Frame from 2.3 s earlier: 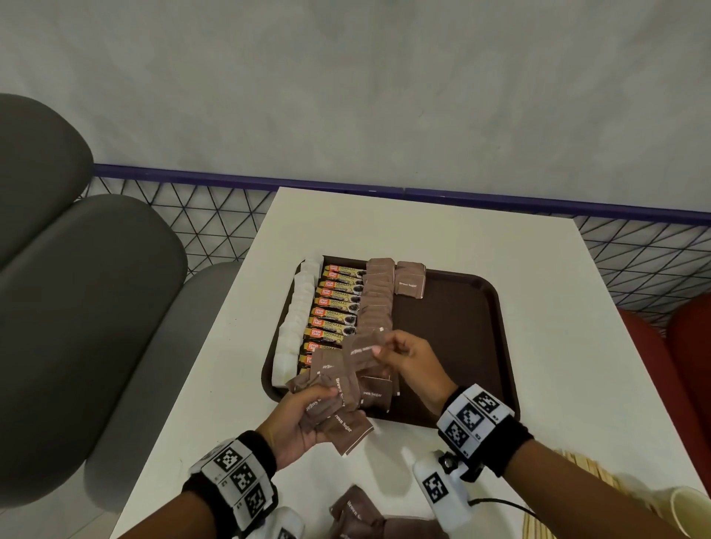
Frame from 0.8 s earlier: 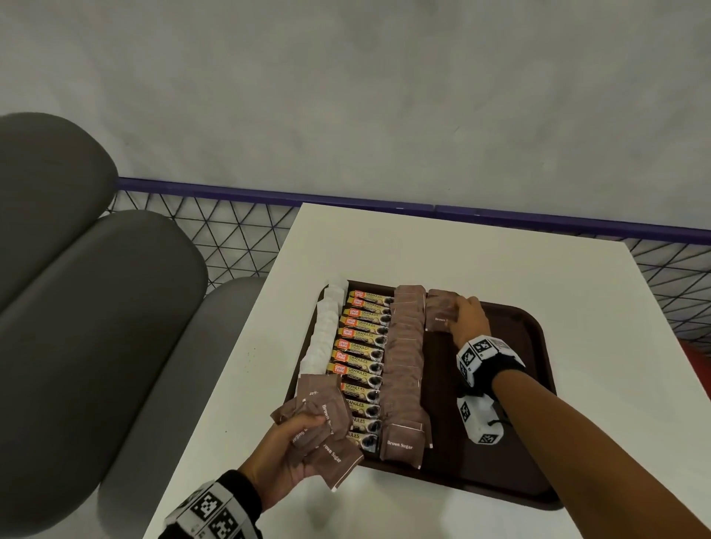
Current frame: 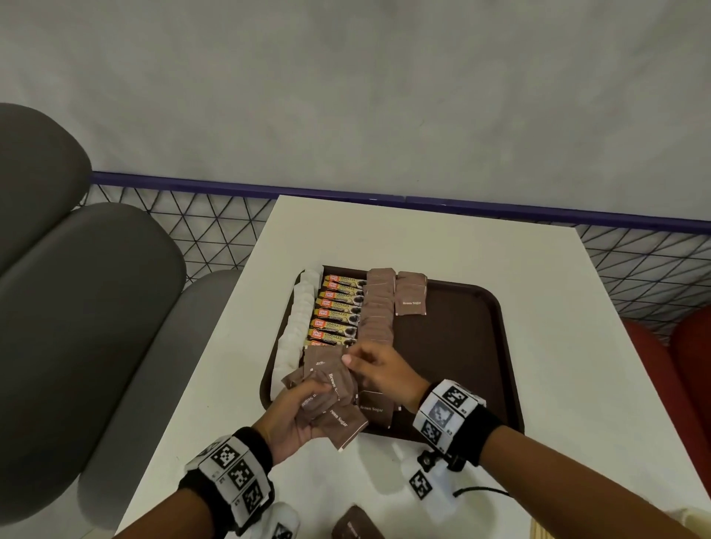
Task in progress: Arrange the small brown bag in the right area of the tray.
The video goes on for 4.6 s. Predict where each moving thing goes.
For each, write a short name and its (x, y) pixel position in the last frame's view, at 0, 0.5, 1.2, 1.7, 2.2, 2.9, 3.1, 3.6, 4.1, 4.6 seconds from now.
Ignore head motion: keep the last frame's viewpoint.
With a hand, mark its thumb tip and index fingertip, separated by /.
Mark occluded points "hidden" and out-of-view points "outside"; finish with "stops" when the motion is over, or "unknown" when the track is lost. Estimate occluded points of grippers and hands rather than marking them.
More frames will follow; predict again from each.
handful of brown sugar packets: (325, 396) (331, 405) (313, 395) (304, 390) (311, 383) (336, 393) (335, 393) (343, 382) (308, 367) (305, 363)
brown sugar packet: (328, 361) (362, 352) (422, 310) (409, 300) (409, 302) (411, 305) (411, 305) (411, 305) (411, 305) hidden
brown sugar packet: hidden hidden hidden hidden hidden (350, 367) (354, 368) (372, 354) (417, 314) (409, 312)
left hand: (332, 388)/(344, 375) (337, 394)/(350, 382) (318, 387)/(329, 375) (306, 382)/(317, 369) (315, 382)/(325, 363) (340, 387)/(353, 371) (341, 385)/(353, 369) (346, 377)/(353, 361) (306, 359)/(317, 343) (307, 361)/(315, 342)
right hand: (344, 358)/(342, 364) (376, 349)/(383, 342) (434, 311)/(424, 299) (425, 303)/(414, 300) (376, 303)/(379, 294) (348, 360)/(356, 359) (353, 355)/(368, 359) (372, 363)/(376, 347) (425, 317)/(430, 306) (418, 318)/(426, 300)

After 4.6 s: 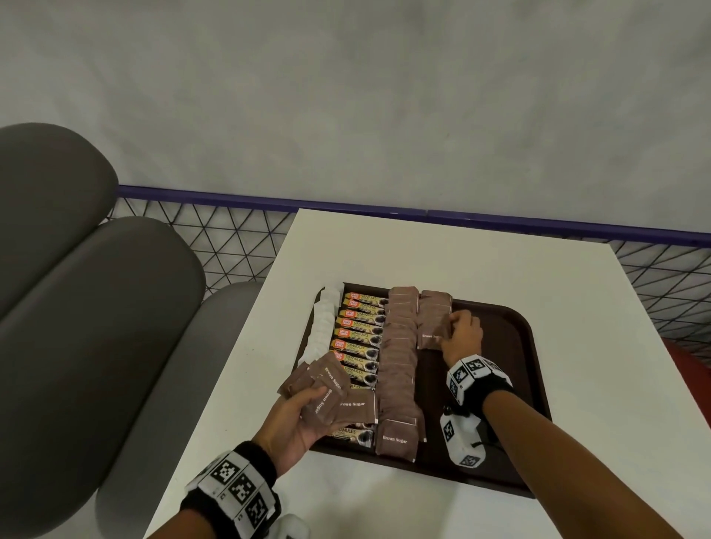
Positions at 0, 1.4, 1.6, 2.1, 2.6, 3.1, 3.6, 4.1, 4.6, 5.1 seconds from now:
handful of brown sugar packets: (327, 391) (334, 394) (335, 395) (335, 389) (345, 394) (329, 407) (332, 403) (331, 399) (333, 397) (338, 397)
brown sugar packet: hidden hidden hidden hidden (360, 370) (441, 346) (446, 347) (433, 349) (434, 348) (436, 355)
left hand: (329, 390)/(337, 368) (339, 404)/(351, 371) (342, 407)/(350, 375) (343, 395)/(343, 368) (360, 397)/(361, 370) (343, 406)/(344, 376) (345, 405)/(346, 380) (341, 399)/(343, 374) (342, 395)/(343, 371) (358, 393)/(357, 378)
right hand: (442, 341)/(451, 322) (450, 350)/(452, 347) (442, 349)/(446, 349) (436, 347)/(454, 336) (367, 368)/(366, 373) (444, 361)/(448, 352) (449, 355)/(459, 353) (441, 354)/(448, 351) (435, 347)/(454, 334) (369, 391)/(370, 384)

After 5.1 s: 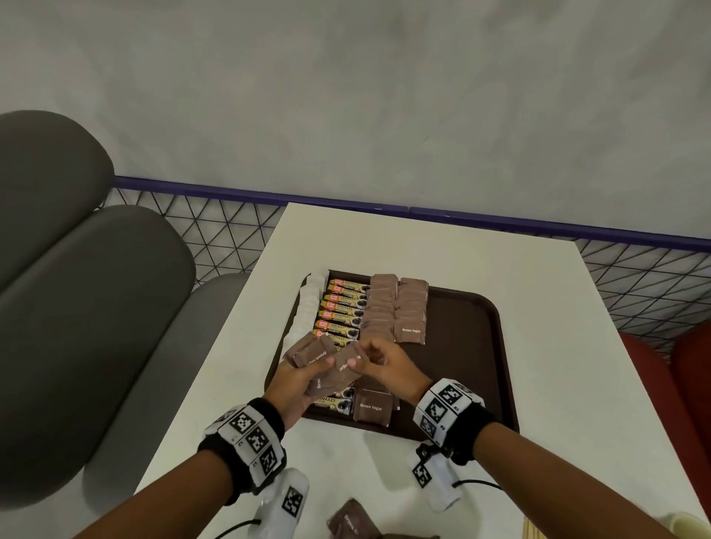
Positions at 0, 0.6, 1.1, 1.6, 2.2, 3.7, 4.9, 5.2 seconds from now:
handful of brown sugar packets: (319, 362) (320, 366) (309, 369) (305, 367) (309, 355) (304, 377) (320, 378) hidden
brown sugar packet: (349, 361) (362, 362) (422, 343) (409, 337) hidden hidden hidden hidden
brown sugar packet: hidden hidden hidden hidden hidden hidden (351, 357) (412, 340)
left hand: (337, 360)/(336, 346) (343, 362)/(342, 347) (320, 363)/(327, 346) (316, 364)/(320, 350) (319, 354)/(317, 339) (312, 367)/(322, 358) (327, 370)/(337, 365) (311, 365)/(324, 355)
right hand: (347, 359)/(348, 353) (359, 367)/(357, 358) (428, 341)/(421, 336) (419, 332)/(417, 324) (369, 326)/(373, 325) (412, 354)/(415, 333) (360, 356)/(364, 350) (425, 345)/(428, 336)

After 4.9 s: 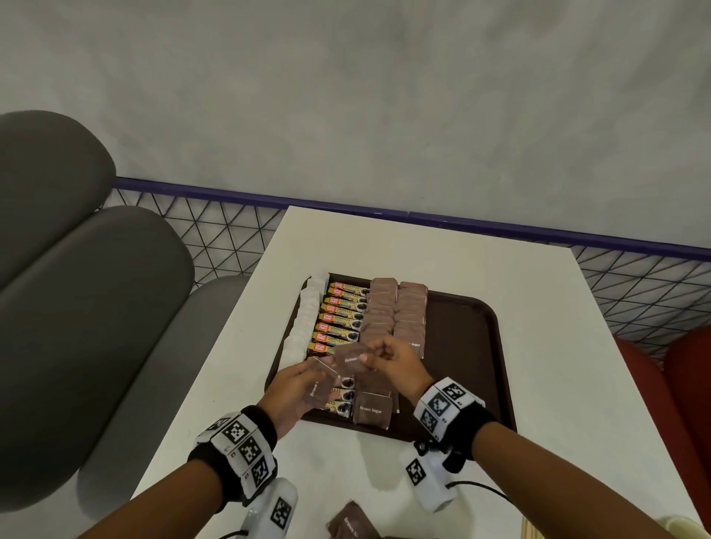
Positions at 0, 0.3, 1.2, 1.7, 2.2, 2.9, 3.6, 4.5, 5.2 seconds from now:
small stack of brown sugar packets: (354, 523) (354, 523) (354, 523) (354, 523) (354, 523) (354, 523) (354, 523) outside (360, 527)
brown sugar packet: (352, 359) (412, 343) (408, 349) (409, 350) hidden hidden hidden hidden hidden
brown sugar packet: hidden (307, 379) (321, 373) (331, 362) (400, 342) (409, 361) stops
left hand: (328, 372)/(338, 367) (312, 366)/(325, 357) (322, 371)/(324, 354) (336, 368)/(333, 352) (338, 391)/(338, 372) (334, 421)/(339, 408) outside/(366, 480) outside/(348, 516) outside/(354, 498)
right hand: (361, 358)/(365, 352) (424, 348)/(428, 339) (420, 353)/(432, 334) (335, 366)/(335, 361) (408, 342)/(409, 341) (415, 362)/(424, 362) (403, 522)/(399, 478) outside/(358, 534) outside/(366, 486)

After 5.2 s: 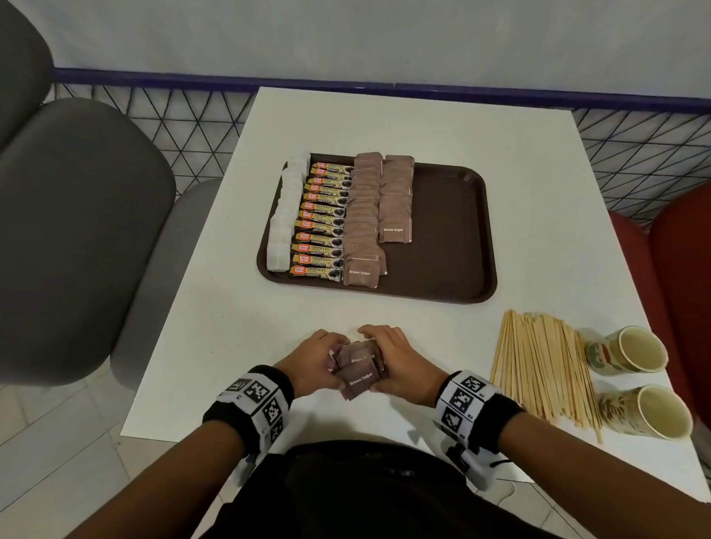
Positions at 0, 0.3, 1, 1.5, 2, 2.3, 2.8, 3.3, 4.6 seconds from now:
small stack of brown sugar packets: (358, 368) (360, 364) (356, 354) (351, 294) (342, 280) (339, 276) (322, 278) (304, 277) (308, 282)
brown sugar packet: hidden hidden hidden hidden hidden (360, 260) (405, 234) (400, 245) hidden
left hand: (343, 386)/(348, 341) (343, 372)/(343, 347) (344, 356)/(345, 337) (337, 281)/(319, 268) (341, 265)/(363, 267) (350, 265)/(352, 256) (326, 268)/(337, 259) (312, 276)/(316, 258) (316, 275)/(317, 252)
right hand: (365, 386)/(358, 329) (367, 376)/(371, 340) (360, 362)/(358, 334) (347, 306)/(354, 268) (343, 280)/(352, 255) (356, 269)/(362, 266) (413, 240)/(414, 233) (406, 247)/(411, 233) (406, 240)/(410, 236)

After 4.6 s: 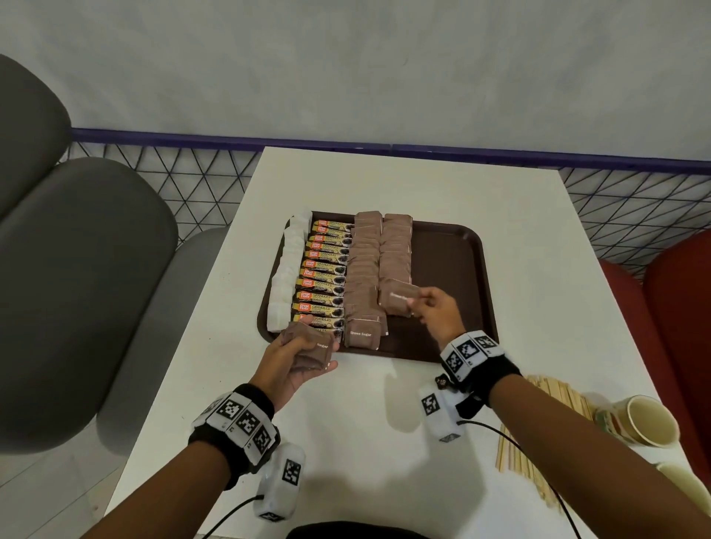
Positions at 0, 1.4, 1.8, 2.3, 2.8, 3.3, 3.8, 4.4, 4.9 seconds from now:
small stack of brown sugar packets: (309, 346) (313, 336) (313, 348) (310, 341) (313, 342) (320, 336) (312, 339) (305, 338) (312, 337)
brown sugar packet: hidden (330, 324) (344, 320) (410, 321) (396, 315) stops
brown sugar packet: hidden hidden hidden hidden hidden hidden (341, 328) (408, 320) (397, 323)
left hand: (317, 342)/(318, 316) (327, 333)/(328, 317) (325, 341)/(332, 331) (317, 336)/(319, 324) (319, 344)/(325, 327) (332, 336)/(332, 320) (330, 332)/(333, 319) (314, 332)/(317, 322) (322, 336)/(325, 329)
right hand: (406, 302)/(411, 298) (361, 303)/(368, 309) (351, 326)/(358, 323) (420, 324)/(424, 323) (406, 313)/(413, 313) (389, 304)/(395, 300) (347, 333)/(353, 324) (420, 323)/(421, 318) (403, 324)/(410, 315)

